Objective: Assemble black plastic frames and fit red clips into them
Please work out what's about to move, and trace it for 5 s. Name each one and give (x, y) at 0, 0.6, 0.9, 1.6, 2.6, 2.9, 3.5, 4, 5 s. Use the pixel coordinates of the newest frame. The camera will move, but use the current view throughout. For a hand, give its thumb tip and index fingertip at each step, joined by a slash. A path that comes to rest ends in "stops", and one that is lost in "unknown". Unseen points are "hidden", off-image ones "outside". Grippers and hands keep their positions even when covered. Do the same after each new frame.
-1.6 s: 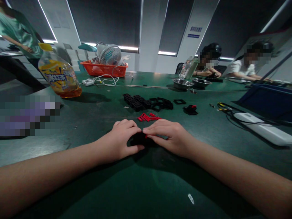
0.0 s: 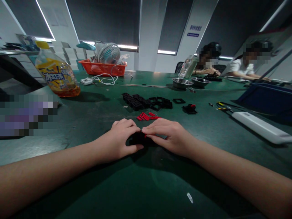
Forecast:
black plastic assembly with red clip: (138, 138) (138, 138) (138, 139) (138, 138) (138, 138) (139, 137) (171, 126) (196, 120) (199, 118)
left hand: (140, 145)/(141, 136) (140, 145)/(141, 136) (140, 145)/(141, 136) (139, 145)/(141, 136) (139, 145)/(141, 136) (140, 145)/(140, 136) (142, 146)/(143, 124) (142, 146)/(142, 126) (141, 145)/(141, 127)
right hand: (148, 136)/(141, 135) (148, 136)/(141, 135) (148, 136)/(141, 135) (148, 136)/(141, 135) (148, 140)/(141, 136) (148, 142)/(143, 137) (173, 127)/(175, 124) (194, 120)/(199, 117) (196, 116)/(200, 113)

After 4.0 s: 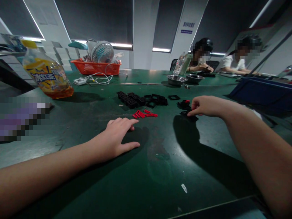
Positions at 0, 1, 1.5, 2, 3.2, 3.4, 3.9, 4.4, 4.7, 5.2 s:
black plastic assembly with red clip: (190, 115) (193, 113) (193, 112) stops
black plastic housing block: (141, 102) (141, 102) (141, 102) (141, 102) (139, 103) (141, 103) (146, 104) (150, 106) (152, 106) (156, 106)
right hand: (188, 115)/(193, 112) (190, 111)/(194, 109) (182, 107)/(178, 104) (168, 115)/(164, 112) (145, 104)/(137, 99) (148, 104)/(138, 99) (151, 106)/(143, 98) (154, 108)/(147, 104) (155, 110)/(150, 105) (154, 109)/(153, 105)

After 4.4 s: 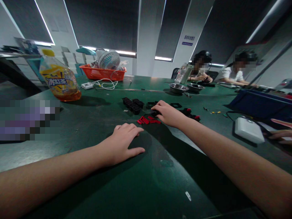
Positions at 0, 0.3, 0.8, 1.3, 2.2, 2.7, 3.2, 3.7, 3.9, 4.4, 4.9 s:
black plastic housing block: (155, 113) (157, 113) (160, 114) (164, 114) (168, 115) (169, 116) (169, 118) (172, 121) (172, 123) (171, 126) (167, 130)
right hand: (158, 115)/(151, 110) (159, 117)/(154, 112) (158, 116)/(156, 112) (161, 117)/(157, 110) (165, 118)/(164, 113) (165, 121)/(160, 115) (165, 122)/(162, 116) (167, 127)/(166, 121) (168, 128)/(168, 123) (166, 133)/(169, 128) (161, 137)/(164, 131)

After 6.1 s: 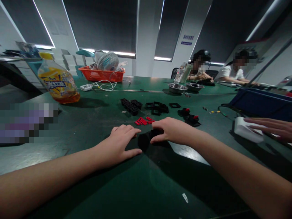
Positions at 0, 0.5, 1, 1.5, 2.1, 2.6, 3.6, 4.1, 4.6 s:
black plastic housing block: (155, 134) (148, 138) (146, 139) (143, 139) (141, 139) stops
right hand: (149, 142)/(155, 136) (142, 144)/(150, 137) (152, 144)/(154, 139) (147, 144)/(148, 139) (146, 143)/(146, 139) (145, 143)/(145, 138) (145, 144)/(146, 139) (166, 109)/(165, 110) unknown

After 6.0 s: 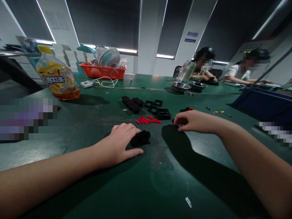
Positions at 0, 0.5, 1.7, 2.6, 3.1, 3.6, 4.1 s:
black square plastic frame: (177, 122) (178, 122) (159, 129) (156, 129) (154, 128) (152, 123) (147, 129)
left hand: (141, 150)/(141, 136) (140, 146)/(140, 137) (139, 144)/(140, 136) (138, 142)/(139, 137) (137, 143)/(139, 137) (139, 143)/(139, 136) (140, 140)/(139, 124)
right hand: (179, 129)/(176, 127) (175, 127)/(179, 123) (158, 135)/(152, 125) (155, 134)/(152, 128) (155, 134)/(152, 126) (154, 129)/(151, 121) (151, 135)/(146, 125)

